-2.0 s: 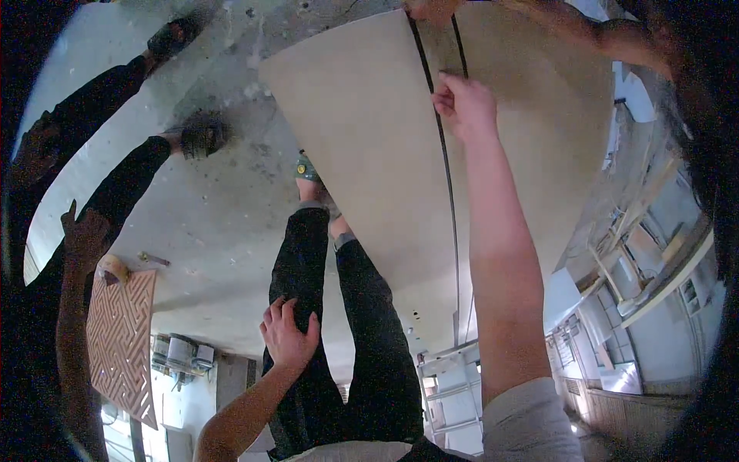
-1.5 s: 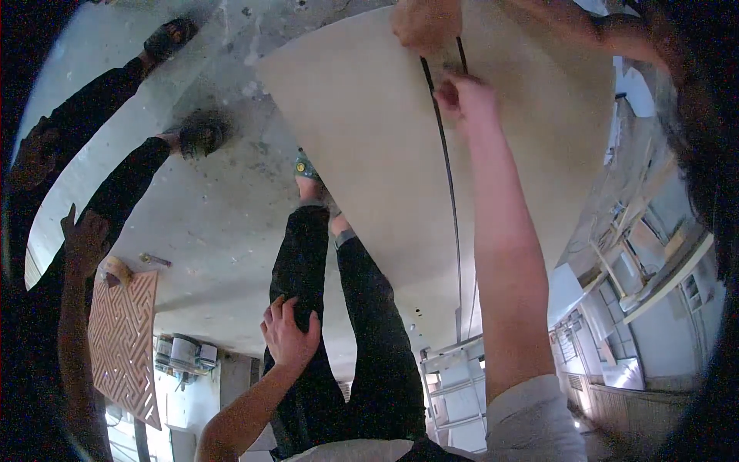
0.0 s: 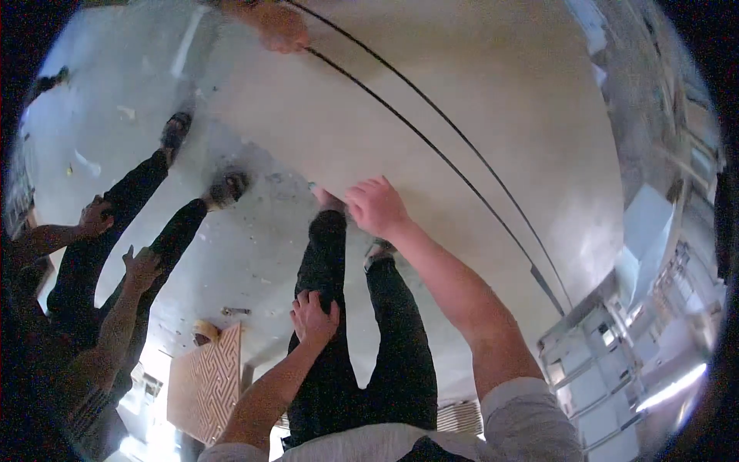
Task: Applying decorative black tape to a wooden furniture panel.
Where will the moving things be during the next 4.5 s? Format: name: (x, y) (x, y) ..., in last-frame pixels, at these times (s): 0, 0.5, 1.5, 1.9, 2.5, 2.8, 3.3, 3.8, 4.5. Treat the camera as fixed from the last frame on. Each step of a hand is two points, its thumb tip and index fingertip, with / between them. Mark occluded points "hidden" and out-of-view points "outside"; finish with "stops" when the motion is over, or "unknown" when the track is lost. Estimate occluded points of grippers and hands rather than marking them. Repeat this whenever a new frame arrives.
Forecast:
left hand: (332, 307)/(314, 295) (356, 393)/(358, 376) (275, 397)/(273, 394) (380, 404)/(376, 394) (412, 428)/(406, 422) (434, 419)/(424, 412) (424, 419)/(416, 411) (348, 405)/(343, 399) (423, 403)/(416, 396)
right hand: (355, 203)/(353, 199) (462, 353)/(462, 350) (458, 387)/(457, 381) (509, 325)/(507, 321) (519, 242)/(519, 238) (516, 239)/(515, 236) (491, 287)/(493, 283) (453, 367)/(451, 359) (474, 380)/(472, 378)

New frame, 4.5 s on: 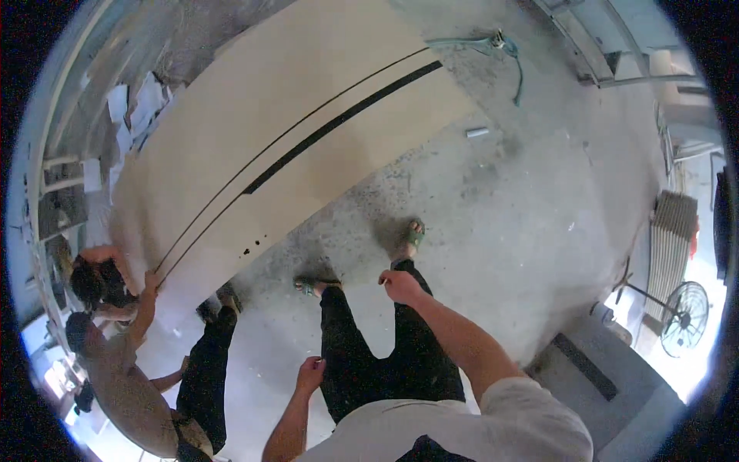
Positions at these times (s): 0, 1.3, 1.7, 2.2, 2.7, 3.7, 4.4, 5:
thin black tape strip: (260, 155) (260, 155) (260, 155) (377, 58) stops
left hand: (322, 359)/(318, 356) (424, 111)/(420, 117) (420, 62)/(417, 69) (419, 53)/(415, 59) stops
right hand: (385, 284)/(381, 284) (486, 83)/(486, 83) (452, 64)/(451, 62) (440, 65)/(437, 65) stops

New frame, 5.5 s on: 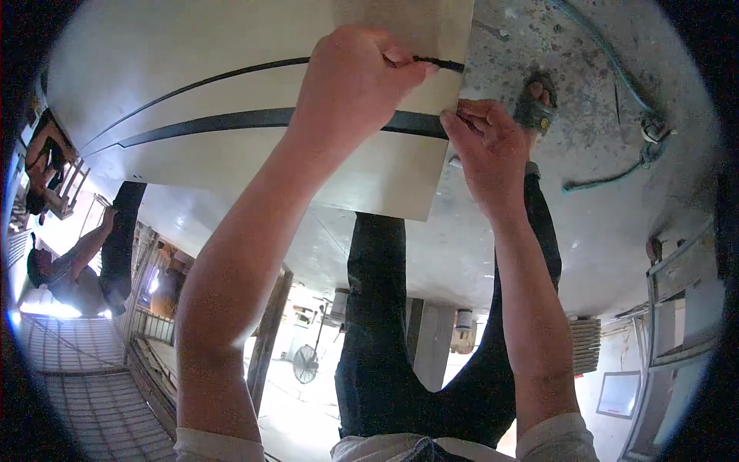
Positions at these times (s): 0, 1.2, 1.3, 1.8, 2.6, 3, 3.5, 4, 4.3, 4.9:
thin black tape strip: (231, 74) (234, 70) (235, 70) (237, 70) (241, 70) (240, 70) (241, 67) (246, 67) (247, 67) (289, 59)
left hand: (427, 72)/(401, 78) (427, 71)/(408, 83) (427, 71)/(407, 82) (435, 74)/(408, 84) (451, 76)/(420, 81) (446, 74)/(417, 85) (454, 75)/(419, 84) (446, 75)/(421, 85) (455, 76)/(423, 87) (410, 185)/(398, 192)
right hand: (448, 118)/(453, 112) (448, 120)/(455, 113) (448, 120)/(456, 113) (447, 120)/(454, 115) (449, 121)/(454, 114) (448, 120)/(453, 114) (448, 118)/(452, 111) (449, 122)/(454, 114) (451, 120)/(454, 115) (476, 89)/(478, 81)

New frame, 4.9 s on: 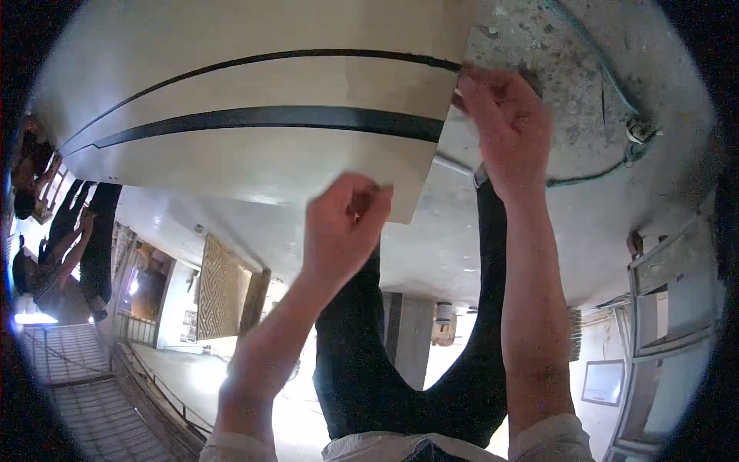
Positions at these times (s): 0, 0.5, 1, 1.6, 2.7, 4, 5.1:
thin black tape strip: (260, 58) (295, 56) (298, 55) (302, 54) (292, 53) (278, 53) (279, 54)
left hand: (389, 191)/(376, 198) (314, 203)/(337, 194) (294, 196)/(330, 170) (294, 196)/(332, 170) unknown

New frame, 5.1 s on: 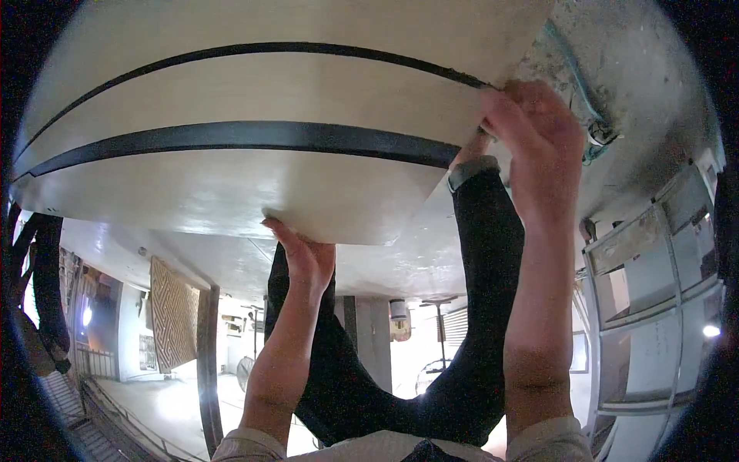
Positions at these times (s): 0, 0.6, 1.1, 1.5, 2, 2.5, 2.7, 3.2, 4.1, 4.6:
right hand: (489, 102)/(491, 102) (502, 90)/(504, 68) (493, 86)/(500, 69) (492, 89)/(501, 73) (480, 82)/(499, 69) (474, 83)/(496, 66) (481, 83)/(501, 67) (472, 79)/(496, 69) (469, 74)/(495, 67) (471, 67)/(494, 69)

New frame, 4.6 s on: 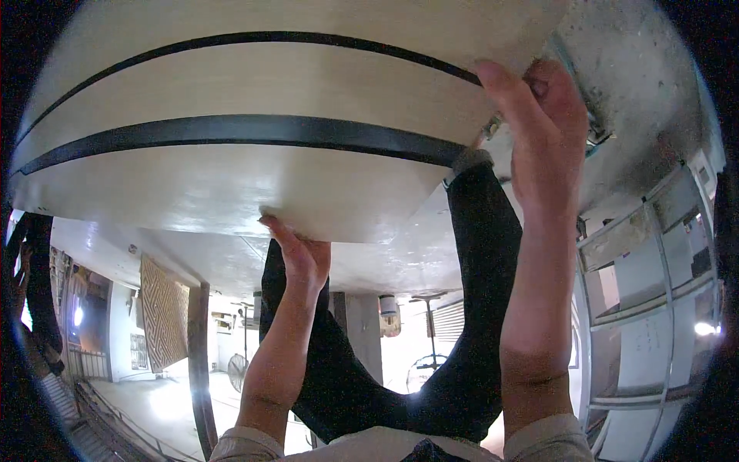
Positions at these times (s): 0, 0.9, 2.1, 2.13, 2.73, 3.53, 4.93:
thin black tape strip: (260, 37) (256, 37) (284, 34) (284, 34) (285, 33) (284, 35) (275, 34)
right hand: (478, 69)/(497, 72) (473, 73)/(499, 75) (514, 93)/(511, 75) (511, 93)/(510, 75) (502, 90)/(506, 76) (502, 93)/(508, 82) (491, 89)/(506, 83)

